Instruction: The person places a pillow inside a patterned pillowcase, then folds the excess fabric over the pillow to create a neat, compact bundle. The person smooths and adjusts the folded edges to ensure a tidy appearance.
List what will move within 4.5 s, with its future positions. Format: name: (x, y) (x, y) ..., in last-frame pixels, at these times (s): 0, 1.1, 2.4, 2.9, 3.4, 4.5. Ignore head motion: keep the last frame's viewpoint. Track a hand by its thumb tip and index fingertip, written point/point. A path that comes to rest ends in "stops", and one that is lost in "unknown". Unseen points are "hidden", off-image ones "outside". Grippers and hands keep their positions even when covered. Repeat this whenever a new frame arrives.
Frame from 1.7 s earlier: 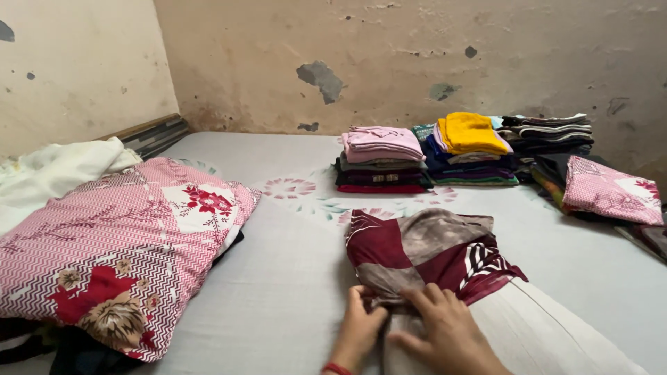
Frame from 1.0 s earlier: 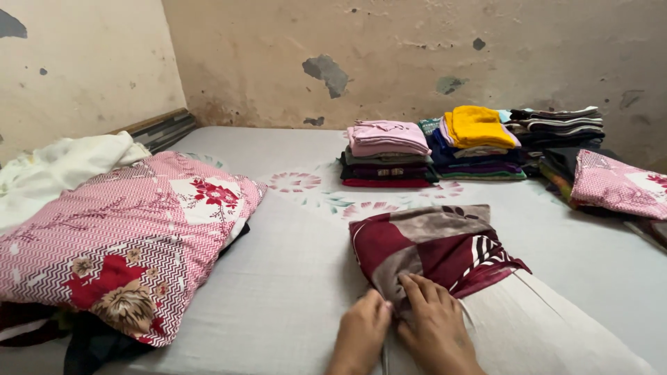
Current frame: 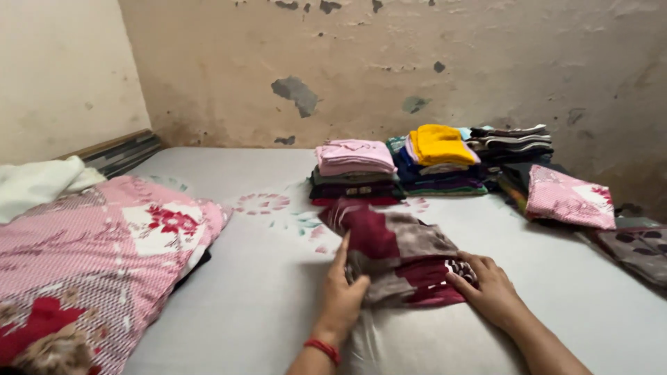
maroon and grey patterned pillowcase: (401, 257) (379, 257) (377, 263) (373, 258) (365, 257) (380, 250)
off-white pillow: (432, 339) (404, 328) (371, 331) (370, 320) (372, 325) (400, 313)
left hand: (363, 279)/(348, 233) (400, 286)/(400, 252) (500, 332)/(495, 321) (508, 305)/(478, 305) (492, 284)/(469, 282) (372, 282)/(356, 253)
right hand: (448, 278)/(456, 252) (430, 286)/(437, 272) (466, 291)/(454, 261) (447, 275)/(448, 241) (446, 284)/(437, 279) (450, 244)/(442, 255)

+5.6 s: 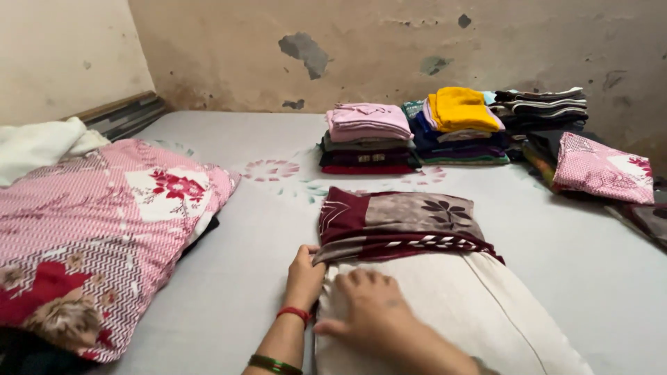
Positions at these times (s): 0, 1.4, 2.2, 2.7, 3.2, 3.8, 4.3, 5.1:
maroon and grey patterned pillowcase: (401, 226) (399, 242) (381, 246) (378, 243) (380, 247) (379, 242) (388, 246) (405, 252)
off-white pillow: (443, 318) (461, 318) (431, 343) (428, 328) (420, 329) (434, 328) (417, 328) (412, 342)
left hand: (320, 263)/(319, 253) (340, 317)/(338, 303) (484, 314)/(471, 288) (478, 307)/(457, 272) (507, 312)/(517, 314) (473, 287)/(492, 281) (482, 285)/(486, 283) (362, 288)/(372, 279)
right hand: (321, 326)/(344, 273) (360, 310)/(359, 313) (461, 258)/(468, 226) (482, 266)/(472, 259) (479, 280)/(465, 274) (475, 275)/(471, 269) (498, 284)/(498, 277) (485, 294)/(487, 282)

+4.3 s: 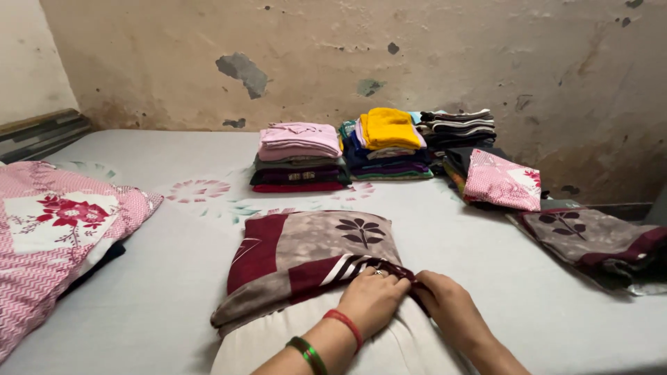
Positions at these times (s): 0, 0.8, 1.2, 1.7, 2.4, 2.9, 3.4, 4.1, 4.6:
maroon and grey patterned pillowcase: (313, 258) (325, 263) (324, 260) (321, 212) (331, 236) (320, 252) (300, 252) (312, 246) (315, 244)
off-white pillow: (339, 339) (330, 354) (340, 348) (333, 317) (358, 327) (365, 340) (363, 344) (320, 354) (310, 354)
left hand: (398, 291)/(403, 288) (280, 303)/(290, 293) (249, 316)/(237, 288) (247, 261)/(240, 220) (252, 280)/(257, 273) (235, 323)/(249, 287) (273, 342)/(277, 302) outside/(396, 327) (367, 361)/(377, 308)
right hand: (414, 289)/(415, 282) (402, 299)/(403, 288) (413, 273)/(419, 285) (395, 242)/(402, 237) (273, 320)/(282, 279) (277, 330)/(298, 319) (295, 321)/(305, 295) (401, 263)/(396, 253) (418, 287)/(410, 274)

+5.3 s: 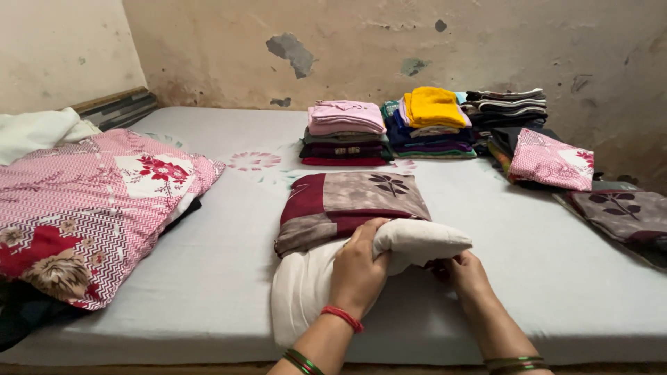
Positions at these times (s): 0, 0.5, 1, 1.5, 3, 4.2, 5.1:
maroon and grey patterned pillowcase: (352, 206) (364, 215) (370, 219) (375, 212) (369, 215) (352, 217) (363, 226)
off-white pillow: (349, 271) (378, 298) (385, 306) (425, 295) (413, 291) (377, 302) (389, 316)
left hand: (387, 247)/(385, 220) (417, 331)/(431, 280) (303, 266)/(298, 253) (331, 257)/(328, 241) (305, 263)/(300, 258) (329, 249)/(330, 239) (342, 276)/(335, 257)
right hand: (442, 252)/(433, 256) (474, 296)/(474, 285) (451, 272)/(455, 264) (371, 304)/(375, 266) (351, 302)/(333, 256) (359, 257)/(357, 237) (469, 278)/(462, 264)

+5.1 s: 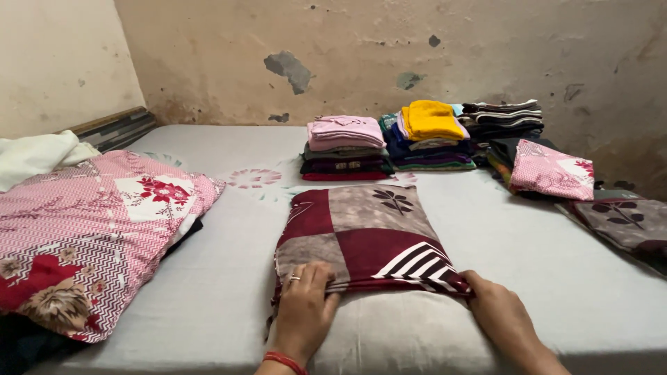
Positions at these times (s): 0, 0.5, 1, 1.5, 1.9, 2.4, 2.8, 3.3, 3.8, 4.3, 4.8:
maroon and grey patterned pillowcase: (362, 242) (353, 242) (350, 244) (360, 246) (371, 246) (370, 246) (369, 253) (360, 258) (367, 259) (360, 260) (359, 241)
off-white pillow: (391, 333) (367, 324) (359, 321) (375, 330) (405, 332) (407, 325) (405, 336) (395, 347) (388, 349) (386, 345) (388, 301)
left hand: (342, 294)/(334, 275) (432, 319)/(438, 290) (410, 322)/(423, 294) (433, 332)/(423, 307) (290, 294)/(278, 267) (288, 315)/(283, 298) (275, 373)/(283, 312) (272, 353)/(296, 310) (284, 350)/(278, 324) (291, 288)/(295, 281) (269, 324)/(285, 306)
right hand: (469, 291)/(461, 276) (462, 284)/(449, 281) (471, 313)/(462, 300) (498, 300)/(501, 302) outside/(331, 330) (360, 343)/(338, 289) (347, 362)/(339, 316) (454, 284)/(441, 267) (477, 310)/(476, 290) (493, 302)/(471, 296) (476, 290)/(465, 279)

